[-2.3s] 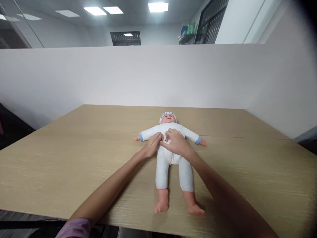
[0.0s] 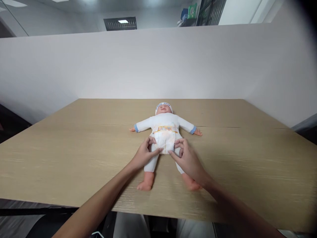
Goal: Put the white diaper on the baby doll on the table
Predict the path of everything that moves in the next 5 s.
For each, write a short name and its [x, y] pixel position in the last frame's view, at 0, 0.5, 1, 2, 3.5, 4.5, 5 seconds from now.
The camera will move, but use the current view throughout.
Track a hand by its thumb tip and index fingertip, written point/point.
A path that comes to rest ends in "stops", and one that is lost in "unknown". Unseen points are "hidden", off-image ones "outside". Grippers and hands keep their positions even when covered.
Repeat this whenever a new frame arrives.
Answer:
baby doll in white outfit: [165, 132] [165, 132] [165, 132] [194, 205] outside outside outside
white diaper: [165, 141] [166, 143] [166, 142] [210, 237] outside hidden hidden
left hand: [162, 149]/[157, 145] [162, 149]/[157, 148] [160, 145]/[158, 147] [151, 196]/[140, 181] outside outside outside
right hand: [170, 151]/[175, 145] [172, 150]/[174, 152] [175, 149]/[174, 149] [209, 165]/[195, 150] outside unknown

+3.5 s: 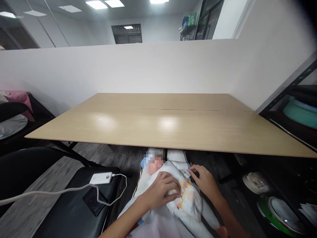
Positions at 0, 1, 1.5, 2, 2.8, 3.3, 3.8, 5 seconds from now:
baby doll in white outfit: [172, 187] [173, 189] [169, 185] [167, 193] [165, 192] [166, 192] [164, 192] [164, 167]
white diaper: [187, 200] hidden hidden [185, 170] [185, 173] hidden hidden hidden
left hand: [181, 198]/[182, 196] [202, 207]/[199, 188] [203, 206]/[200, 186] [206, 227]/[195, 201] [202, 227]/[194, 201] stops

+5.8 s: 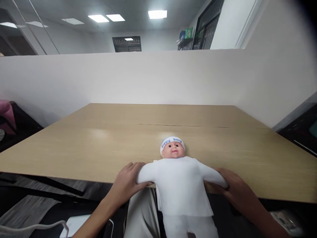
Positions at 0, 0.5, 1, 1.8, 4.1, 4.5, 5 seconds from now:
baby doll in white outfit: [182, 198] [175, 159] [170, 133] [168, 120] stops
white diaper: hidden hidden hidden hidden [185, 188] [176, 191] [175, 192]
left hand: [149, 182]/[148, 166] [148, 150]/[146, 143] [151, 130]/[146, 125] [148, 122]/[147, 116] [182, 233]/[176, 200] [178, 214]/[177, 200] [173, 223]/[170, 213]
right hand: [211, 180]/[209, 174] [196, 151]/[196, 148] [189, 132]/[189, 127] [187, 122]/[188, 115] [195, 226]/[197, 216] [187, 214]/[191, 200] [167, 182]/[165, 163]

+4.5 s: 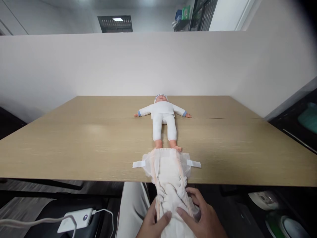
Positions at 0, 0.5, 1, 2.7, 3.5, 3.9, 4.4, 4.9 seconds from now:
baby doll in white outfit: [163, 115] [163, 115] [163, 115] [157, 103] [160, 107] [161, 109] [161, 113] [161, 113]
white diaper: [169, 185] [169, 186] [166, 178] [161, 132] stops
left hand: [171, 210]/[171, 193] [166, 217]/[164, 205] [148, 142]/[159, 130] [166, 102]/[166, 96] [168, 107]/[168, 101] [170, 115]/[170, 109] [152, 138]/[156, 129] [146, 140]/[156, 131]
right hand: [180, 206]/[185, 192] [161, 177]/[158, 158] [160, 178]/[156, 161] [154, 119]/[154, 113] [167, 125]/[167, 122] [168, 123]/[173, 112] [180, 133]/[171, 130] [178, 134]/[171, 133]

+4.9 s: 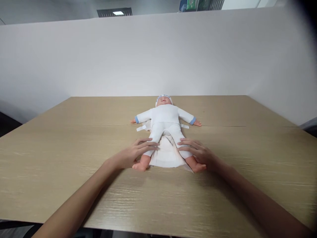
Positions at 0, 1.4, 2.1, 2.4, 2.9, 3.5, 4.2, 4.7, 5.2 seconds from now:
baby doll in white outfit: [165, 124] [166, 135] stops
white diaper: [166, 151] [166, 127] [167, 140] [168, 142] [168, 144] [167, 146] [166, 142] [164, 146] [165, 148]
left hand: [145, 162]/[159, 150] [160, 115]/[161, 117] [155, 123]/[154, 124] [170, 121]/[168, 120] [185, 137]/[181, 130] [182, 138]/[180, 129] [146, 136]/[144, 132] [142, 136]/[141, 139] [153, 124]/[154, 134]
right hand: [188, 152]/[178, 151] [176, 118]/[174, 119] [185, 129]/[184, 131] [191, 139]/[193, 139] [191, 138]/[195, 142] [176, 129]/[180, 133] [181, 144]/[175, 131] [154, 134]/[160, 132] [155, 132]/[162, 135]

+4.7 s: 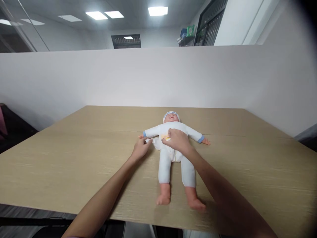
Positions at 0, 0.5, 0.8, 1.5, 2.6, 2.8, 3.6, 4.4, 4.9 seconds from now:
baby doll in white outfit: [173, 141] [173, 141] [173, 141] [173, 141] [173, 141] [173, 141] [173, 141] [173, 138] outside
white diaper: [172, 150] [174, 151] [173, 151] [174, 148] [174, 148] [174, 148] [174, 149] [173, 147] outside
left hand: [153, 141]/[152, 144] [164, 130]/[164, 139] [167, 136]/[162, 138] [174, 162]/[168, 162] [171, 156]/[165, 152] [171, 157]/[168, 152] unknown
right hand: [164, 139]/[169, 138] [165, 137]/[171, 140] [170, 135]/[173, 137] [182, 161]/[183, 163] [181, 159]/[185, 154] [183, 157]/[185, 157] [184, 155]/[185, 158] [189, 134]/[189, 131] [240, 229]/[219, 208]

